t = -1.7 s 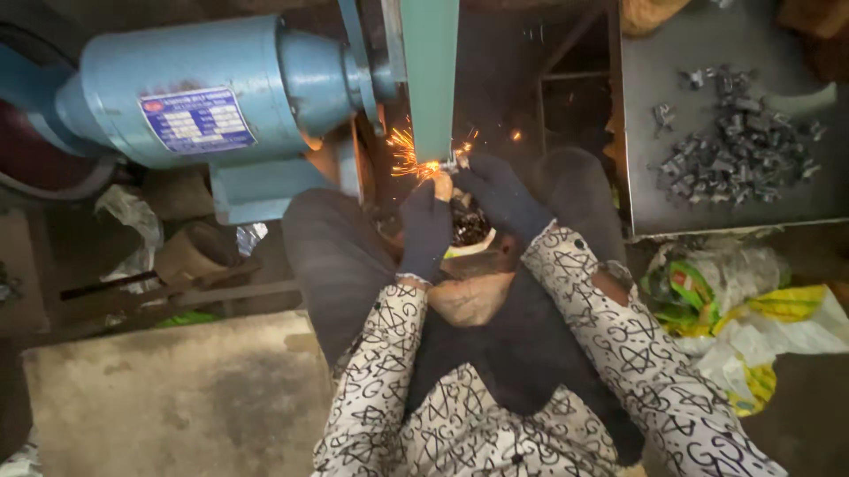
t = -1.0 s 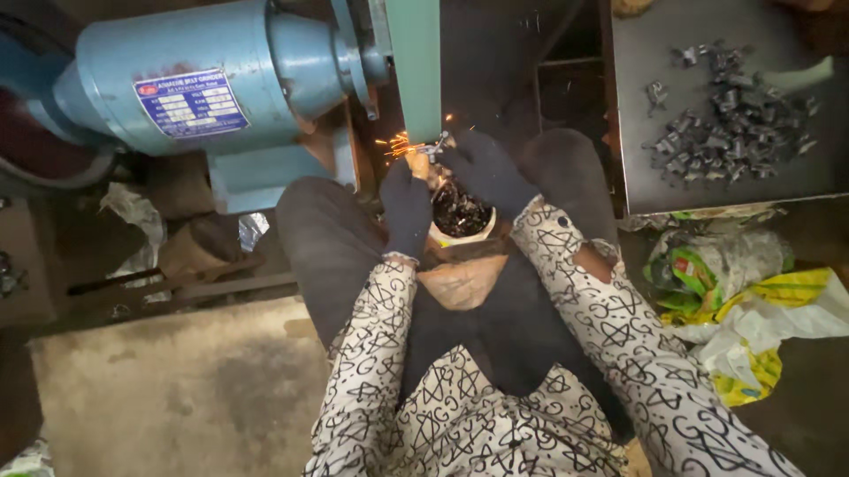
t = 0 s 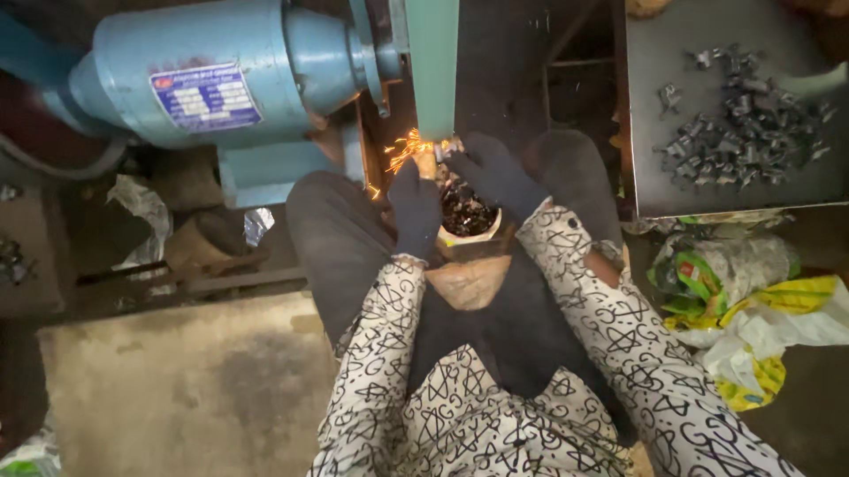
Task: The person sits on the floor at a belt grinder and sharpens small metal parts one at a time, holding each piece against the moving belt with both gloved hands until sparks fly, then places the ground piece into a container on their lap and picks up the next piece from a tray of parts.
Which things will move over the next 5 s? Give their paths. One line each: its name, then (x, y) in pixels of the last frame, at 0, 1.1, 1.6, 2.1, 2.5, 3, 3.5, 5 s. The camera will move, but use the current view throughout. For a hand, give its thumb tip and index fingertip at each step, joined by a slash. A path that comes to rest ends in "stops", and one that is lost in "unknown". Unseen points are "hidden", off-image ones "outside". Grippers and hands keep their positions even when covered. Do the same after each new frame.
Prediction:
small metal part: hidden (452, 182) (438, 151) (459, 150) (455, 163) (447, 150) (456, 175) hidden
left hand: (427, 170)/(424, 160) (436, 167)/(451, 162) (432, 162)/(437, 153) (446, 166)/(445, 162) (446, 165)/(449, 156) (439, 162)/(438, 162) (441, 171)/(443, 160) (438, 184)/(443, 182)
right hand: (451, 160)/(453, 162) (478, 168)/(475, 158) (446, 168)/(440, 173) (458, 167)/(448, 163) (464, 172)/(459, 164) (457, 155)/(457, 158) (470, 190)/(460, 178) (447, 187)/(446, 174)

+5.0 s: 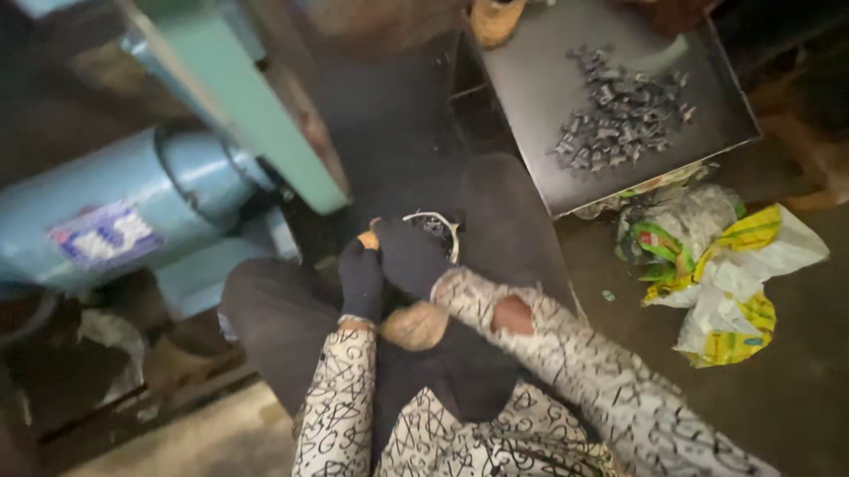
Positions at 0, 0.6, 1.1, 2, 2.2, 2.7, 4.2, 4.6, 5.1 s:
small metal part: hidden (365, 205) (372, 200) (375, 203) (391, 196) (376, 214) hidden hidden hidden
small metal part: hidden hidden hidden hidden hidden hidden (389, 235) (365, 220) (369, 213)
left hand: (374, 236)/(380, 232) (356, 216)/(362, 214) (368, 217)/(376, 217) (367, 219)/(372, 217) (382, 215)/(382, 213) (361, 223)/(356, 213) (366, 218)/(382, 222) (352, 220)/(362, 212) (361, 224)/(366, 215)
right hand: (376, 240)/(373, 227) (369, 220)/(371, 225) (375, 209)/(371, 212) (384, 205)/(383, 209) (398, 204)/(394, 204) (379, 222)/(371, 220) (398, 218)/(392, 205) (374, 231)/(371, 239) (381, 224)/(376, 223)

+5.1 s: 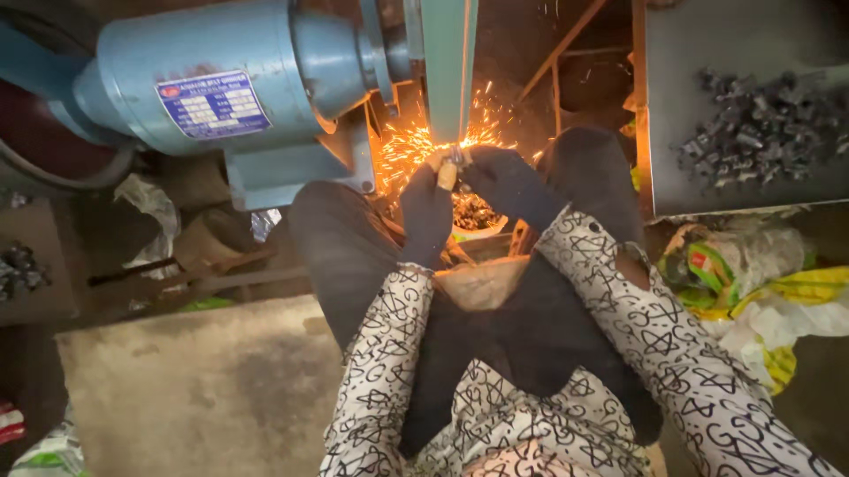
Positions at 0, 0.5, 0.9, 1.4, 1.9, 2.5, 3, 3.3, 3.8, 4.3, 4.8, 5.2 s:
small metal part: (456, 156) (466, 155) (451, 148) (479, 150) (461, 153) hidden hidden hidden hidden hidden hidden hidden
small metal part: hidden hidden hidden hidden hidden (475, 170) (481, 162) (470, 158) (453, 151) (465, 147) (461, 161) (460, 147)
left hand: (448, 166)/(452, 157) (460, 165)/(463, 158) (442, 159)/(456, 157) (462, 162)/(461, 156) (444, 162)/(443, 154) (469, 192)/(467, 186) (467, 172)/(471, 162) (449, 177)/(457, 162) (445, 162)/(445, 157) (457, 161)/(460, 165) (452, 166)/(459, 156) (449, 156)/(452, 155)
right hand: (467, 172)/(459, 169) (472, 167)/(466, 160) (464, 156)/(462, 155) (490, 166)/(482, 150) (463, 160)/(455, 163) (555, 130)/(560, 124) (516, 145)/(521, 147) (458, 199)/(453, 209) (456, 163)/(457, 169) (470, 156)/(457, 155) (469, 173)/(460, 178) (473, 152)/(469, 153)

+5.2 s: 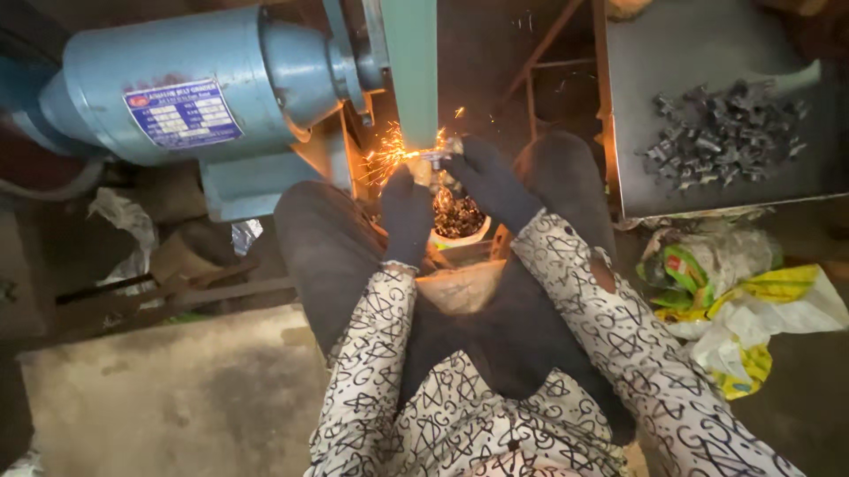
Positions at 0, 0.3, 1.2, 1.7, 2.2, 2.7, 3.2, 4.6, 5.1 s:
small metal part: (436, 155) (458, 155) (445, 150) hidden hidden hidden hidden hidden hidden
small metal part: hidden hidden hidden hidden (430, 191) (428, 158) (438, 152) (447, 155) (440, 180)
left hand: (425, 164)/(429, 163) (439, 169)/(440, 164) (426, 164)/(427, 164) (460, 226)/(454, 213) (423, 179)/(435, 172) (421, 170)/(425, 162) (433, 170)/(431, 172) (433, 166)/(434, 166) (425, 179)/(421, 166)
right hand: (449, 159)/(445, 160) (468, 164)/(460, 157) (449, 160)/(441, 157) (643, 105)/(651, 94) (436, 220)/(435, 216) (433, 171)/(431, 178) (443, 167)/(437, 168) (453, 163)/(453, 166) (444, 193)/(439, 196)

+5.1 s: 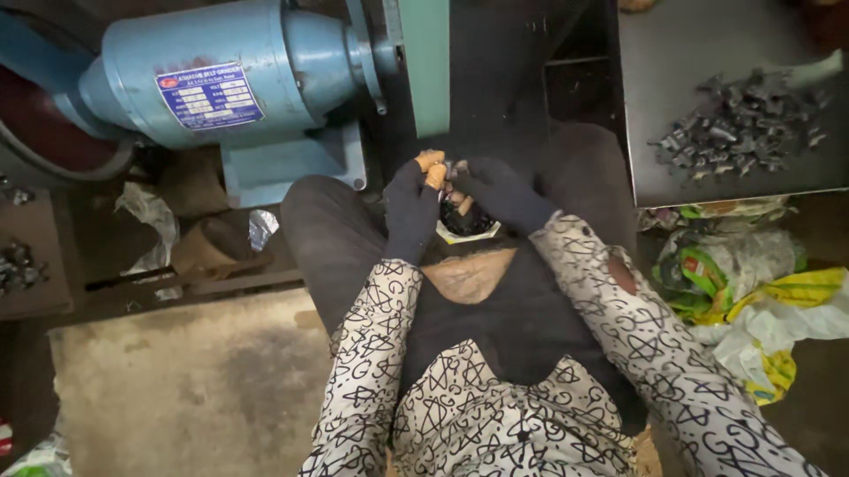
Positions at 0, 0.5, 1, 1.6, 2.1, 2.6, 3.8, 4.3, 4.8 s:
small metal part: (452, 170) (450, 148) hidden hidden hidden hidden hidden hidden hidden
small metal part: hidden hidden hidden (458, 183) (441, 155) (443, 158) hidden (446, 154) (462, 148)
left hand: (437, 169)/(434, 157) (437, 159)/(435, 157) (470, 217)/(463, 208) (443, 165)/(455, 163) (427, 165)/(434, 157) (432, 167)/(429, 161) (494, 132)/(500, 122) (434, 159)/(442, 151) (450, 161)/(448, 153)
right hand: (456, 182)/(451, 186) (459, 156)/(454, 154) (649, 101)/(662, 82) (481, 177)/(481, 166) (444, 176)/(435, 174) (448, 170)/(441, 168) (478, 190)/(469, 183) (456, 160)/(449, 158) (475, 149)/(472, 150)

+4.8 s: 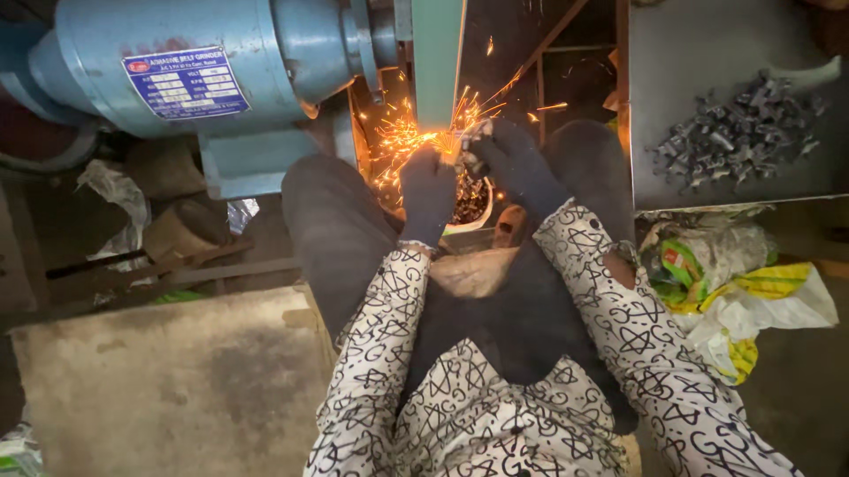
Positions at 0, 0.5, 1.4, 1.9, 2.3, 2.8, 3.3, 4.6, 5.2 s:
small metal part: (459, 140) (447, 157) hidden hidden hidden hidden hidden hidden hidden
small metal part: hidden hidden hidden hidden (437, 166) (436, 142) (447, 137) (457, 158) (447, 141)
left hand: (446, 154)/(444, 145) (435, 165)/(430, 148) (470, 211)/(462, 201) (473, 186)/(468, 177) (422, 156)/(426, 141) (432, 150)/(434, 142) (443, 151)/(448, 161) (439, 158)/(443, 150) (433, 154)/(434, 155)
right hand: (473, 143)/(470, 143) (458, 162)/(449, 167) (642, 137)/(668, 123) (613, 82)/(630, 53) (455, 175)/(451, 177) (441, 157)/(442, 164) (457, 151)/(446, 148) (466, 168)/(467, 152) (453, 149)/(449, 151)

